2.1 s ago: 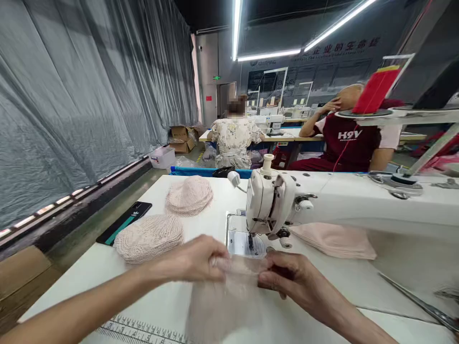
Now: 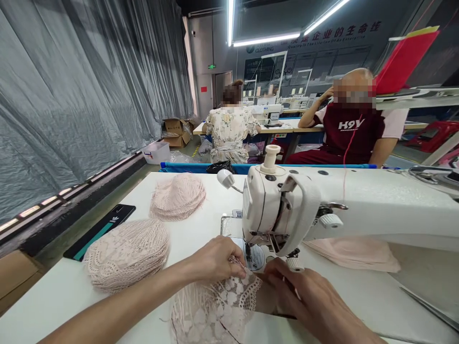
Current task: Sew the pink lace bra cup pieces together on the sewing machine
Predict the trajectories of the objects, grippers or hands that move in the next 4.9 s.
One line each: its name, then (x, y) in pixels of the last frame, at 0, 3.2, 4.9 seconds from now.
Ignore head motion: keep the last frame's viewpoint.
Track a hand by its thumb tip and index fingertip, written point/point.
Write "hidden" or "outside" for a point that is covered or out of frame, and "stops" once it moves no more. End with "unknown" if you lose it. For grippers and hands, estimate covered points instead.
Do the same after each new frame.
pink lace bra cup piece: (214, 308) (217, 238) hidden
left hand: (250, 279)/(245, 276) (246, 267)/(249, 271) outside

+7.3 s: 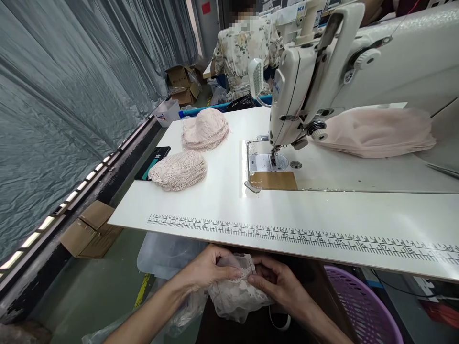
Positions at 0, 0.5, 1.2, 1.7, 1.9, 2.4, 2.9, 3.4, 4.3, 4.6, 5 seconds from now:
pink lace bra cup piece: (238, 291) (241, 297) (258, 329) (264, 308) (267, 306) (268, 301) (269, 300) (273, 298) (277, 298) (276, 295) (280, 304)
left hand: (248, 272)/(243, 275) (249, 287)/(241, 286) (265, 333)/(256, 317) (256, 308)/(251, 309) (254, 293)/(254, 302) (267, 292)/(259, 294) (272, 287)/(246, 285) (262, 294)/(255, 295) (257, 284)/(257, 291) (253, 272)/(257, 283) (262, 281)/(262, 292)
right hand: (247, 276)/(244, 270) (250, 286)/(255, 287) (271, 320)/(281, 326) (277, 296)/(281, 303) (281, 290)/(283, 300) (279, 287)/(285, 296) (281, 289)/(284, 293) (284, 288)/(292, 291) (293, 279)/(291, 281) (294, 278)/(291, 279) (303, 291)/(293, 287)

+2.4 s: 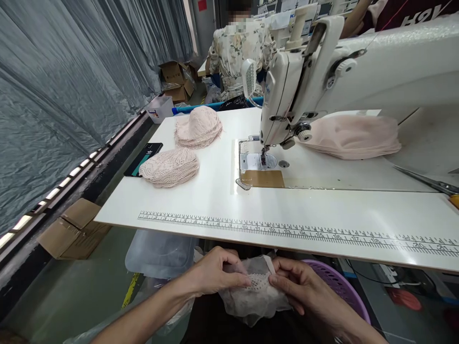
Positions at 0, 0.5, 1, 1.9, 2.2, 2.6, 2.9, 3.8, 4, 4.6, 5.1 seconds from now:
pink lace bra cup piece: (255, 291) (256, 290) (259, 289) (262, 288) (262, 286) (266, 293) (268, 299) (271, 304) (270, 307) (272, 310) (274, 310)
left hand: (253, 283)/(246, 286) (258, 279)/(235, 278) (249, 286)/(243, 287) (245, 276)/(244, 283) (241, 266)/(245, 276) (250, 273)/(249, 283) (258, 277)/(260, 287) (264, 298)/(261, 294) (262, 294)/(262, 298) (270, 304)/(268, 300) (267, 306)/(262, 302)
right hand: (264, 277)/(270, 286) (266, 280)/(269, 284) (269, 278)/(276, 282) (277, 270)/(276, 273) (278, 269)/(276, 271) (286, 280)/(278, 277) (299, 295)/(300, 297) (284, 294)/(291, 302) (288, 297)/(296, 305) (288, 301)/(294, 306) (291, 308)/(289, 311)

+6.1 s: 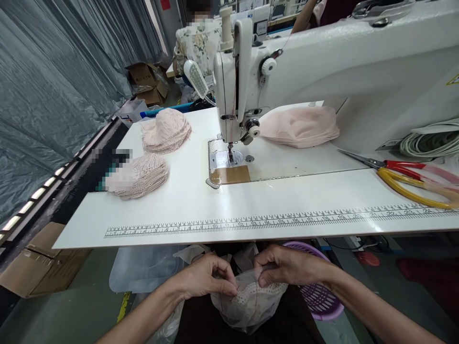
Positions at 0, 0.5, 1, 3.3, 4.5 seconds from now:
pink lace bra cup piece: (249, 301) (250, 300) (251, 303) (224, 242) (227, 200)
left hand: (246, 295)/(236, 292) (247, 292)/(237, 292) (246, 300)/(237, 295) (206, 208)/(210, 214) (229, 222)/(235, 221)
right hand: (257, 286)/(261, 289) (256, 281)/(261, 290) (262, 294)/(261, 295) (250, 225)/(267, 240) (250, 208)/(254, 217)

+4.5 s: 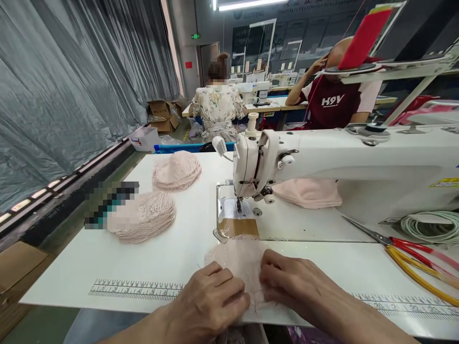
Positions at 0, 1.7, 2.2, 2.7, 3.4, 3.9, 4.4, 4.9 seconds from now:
pink lace bra cup piece: (240, 266) (250, 270) (252, 268) (250, 270) (252, 269) (252, 270) (249, 269) (243, 264)
left hand: (244, 302)/(249, 298) (251, 305)/(251, 309) (251, 304)/(255, 304) (252, 300)/(259, 301) (250, 301)/(262, 302) (256, 314)/(261, 298) (253, 309)/(260, 291) (250, 302)/(253, 291)

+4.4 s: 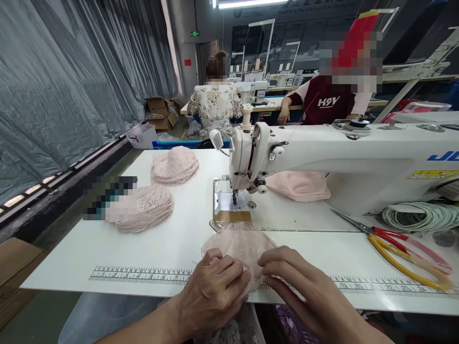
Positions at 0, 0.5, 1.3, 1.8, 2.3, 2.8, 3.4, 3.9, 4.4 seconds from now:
pink lace bra cup piece: (242, 253) (238, 250) (244, 254) (235, 248) (236, 243) (235, 242) (235, 241) (233, 237) (220, 234)
left hand: (246, 289)/(253, 273) (243, 282)/(246, 273) (244, 287)/(244, 278) (234, 267)/(237, 269) (238, 265)/(237, 273) (236, 259)/(241, 257) (235, 262)/(243, 254) (237, 262)/(242, 253) (235, 251)/(230, 257)
right hand: (275, 282)/(268, 285) (259, 270)/(259, 290) unknown

